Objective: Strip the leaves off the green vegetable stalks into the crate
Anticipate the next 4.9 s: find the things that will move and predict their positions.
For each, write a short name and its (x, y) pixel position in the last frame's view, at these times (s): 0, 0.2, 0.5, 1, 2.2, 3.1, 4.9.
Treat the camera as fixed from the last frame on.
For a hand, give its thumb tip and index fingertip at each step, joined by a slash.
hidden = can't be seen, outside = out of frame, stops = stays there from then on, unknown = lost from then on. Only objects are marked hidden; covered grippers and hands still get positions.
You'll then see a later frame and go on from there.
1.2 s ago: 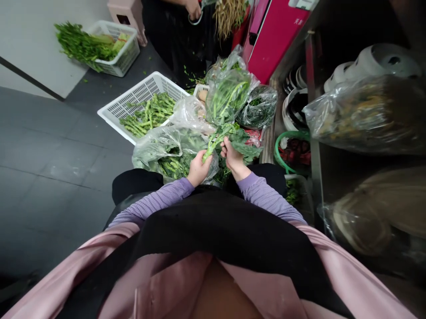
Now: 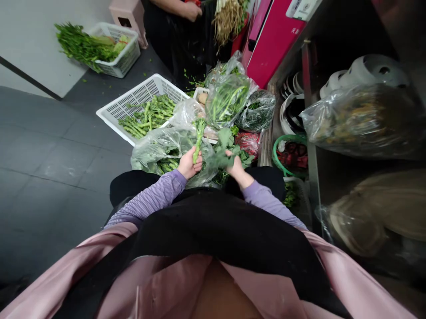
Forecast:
green vegetable stalk: (198, 142) (203, 146) (208, 150) (208, 151) (216, 156) (216, 152) hidden
left hand: (196, 146)/(200, 154) (199, 149)/(202, 159) (204, 154)/(207, 164) (204, 155)/(204, 165) (212, 162)/(208, 175) (215, 164)/(211, 169) (171, 124)/(171, 125)
right hand: (217, 159)/(220, 160) (222, 153)/(227, 147) (219, 131)/(220, 141) (219, 150)/(225, 149) (223, 137)/(229, 145) (218, 150)/(222, 153) (235, 152)/(236, 152)

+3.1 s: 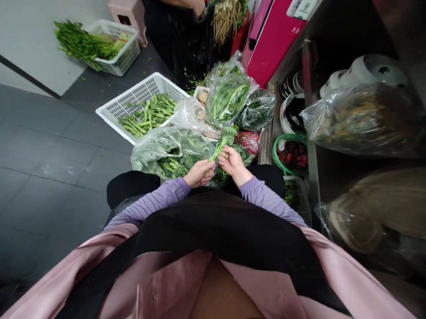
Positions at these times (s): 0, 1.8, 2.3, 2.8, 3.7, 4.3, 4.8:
thick green vegetable stalk: hidden hidden hidden hidden (211, 142) (192, 137) (195, 138)
large green leaf: hidden hidden hidden hidden hidden (240, 115) (273, 134)
left hand: (217, 163)/(213, 168) (173, 123)/(172, 124) (181, 168)/(180, 170) (168, 168)/(165, 166) (214, 171)/(213, 167) (210, 163)/(208, 162) (210, 153)/(207, 154)
right hand: (220, 150)/(224, 152) (237, 152)/(238, 151) (285, 177)/(285, 175) (277, 144)/(278, 138) (213, 148)/(212, 143) (226, 135)/(228, 134) (217, 153)/(214, 153)

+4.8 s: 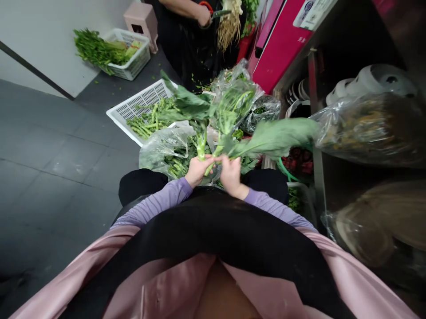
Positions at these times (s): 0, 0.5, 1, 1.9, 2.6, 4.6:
long green vegetable stalk: (219, 146) (212, 139) (219, 145) (200, 133) (220, 145) (226, 152)
thick green vegetable stalk: (200, 140) (187, 136) (190, 138) (173, 134) (187, 137) (197, 142)
left hand: (214, 156)/(211, 156) (200, 151)/(209, 154) (209, 163)/(212, 158) (194, 145)/(202, 145) (203, 161)/(212, 162) (213, 171)/(218, 169)
right hand: (221, 155)/(219, 155) (228, 140)/(227, 144) (233, 130)/(236, 137) (218, 157)/(220, 158) (225, 140)/(228, 136) (236, 143)/(238, 146)

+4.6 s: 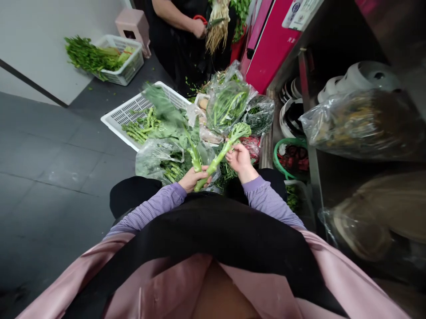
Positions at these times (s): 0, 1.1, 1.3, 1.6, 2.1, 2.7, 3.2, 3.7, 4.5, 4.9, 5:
long green vegetable stalk: (222, 154) (170, 117) hidden hidden hidden hidden hidden hidden hidden hidden hidden
thick green vegetable stalk: (192, 146) (144, 99) (171, 100) (202, 138) (223, 146) (219, 160) (214, 147) (219, 150) (213, 153) (209, 149) (213, 152)
left hand: (210, 174)/(214, 172) (173, 125)/(176, 128) (183, 114)/(180, 119) (207, 156)/(200, 159) (217, 169)/(213, 166) (221, 162)/(219, 165) (210, 157)/(217, 160) (220, 169)/(215, 163) (210, 161)/(211, 163) (204, 159)/(210, 163) (207, 162)/(213, 166)
right hand: (231, 144)/(233, 148) (217, 155)/(218, 157) (223, 149)/(223, 151) (222, 151)/(223, 151) (226, 142)/(233, 152) (225, 163)/(228, 163) (228, 157)/(235, 162) (224, 146)/(227, 147) (220, 155)/(217, 159) (225, 147)/(225, 155) (226, 138)/(227, 145)

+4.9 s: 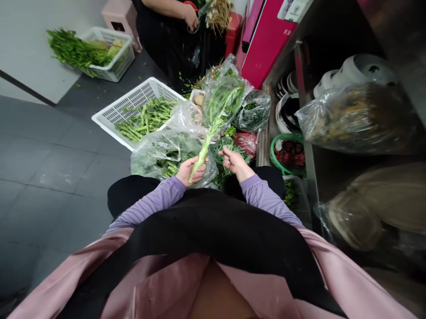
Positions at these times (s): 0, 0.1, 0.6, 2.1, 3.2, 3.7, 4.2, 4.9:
left hand: (200, 158)/(207, 161) (203, 161)/(210, 164) (205, 159)/(208, 160) (208, 165)/(206, 159) (185, 171)/(183, 168) (179, 174)/(179, 175) (174, 171)/(172, 169) (205, 156)/(198, 156)
right hand: (222, 145)/(222, 153) (222, 136)/(223, 143) (217, 161)/(222, 164) (221, 144)/(222, 147) (279, 172)/(279, 175) (286, 175)/(287, 174) (236, 161)/(235, 158) (217, 140)/(221, 143)

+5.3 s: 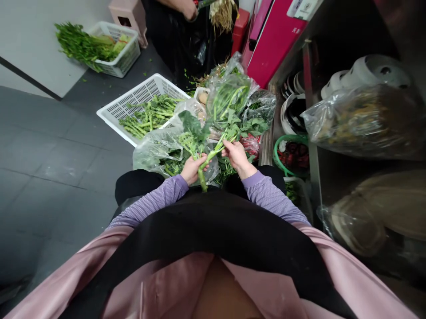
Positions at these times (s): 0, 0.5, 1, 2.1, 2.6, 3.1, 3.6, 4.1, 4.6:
slender green vegetable stalk: (218, 147) (218, 143) (221, 143) (230, 149) (218, 151) (220, 145) (220, 147) (188, 118) hidden
green vegetable stalk with wide floret: (196, 158) (199, 159) (202, 158) (202, 156) (202, 157) (197, 158) (196, 160) (181, 144) (192, 140)
left hand: (208, 156)/(205, 156) (212, 158)/(209, 157) (212, 158)/(210, 158) (217, 160)/(211, 158) (210, 162)/(211, 165) (210, 159)/(206, 161) (210, 161)/(201, 161) (189, 126)/(190, 132) (202, 135)/(199, 133)
right hand: (221, 138)/(224, 142) (220, 145)/(223, 149) (230, 133)/(229, 136) (225, 155)/(223, 155) (225, 135)/(223, 138) (229, 142)/(230, 143) (228, 137)/(234, 142) (212, 137)/(216, 137) (214, 143)/(215, 141)

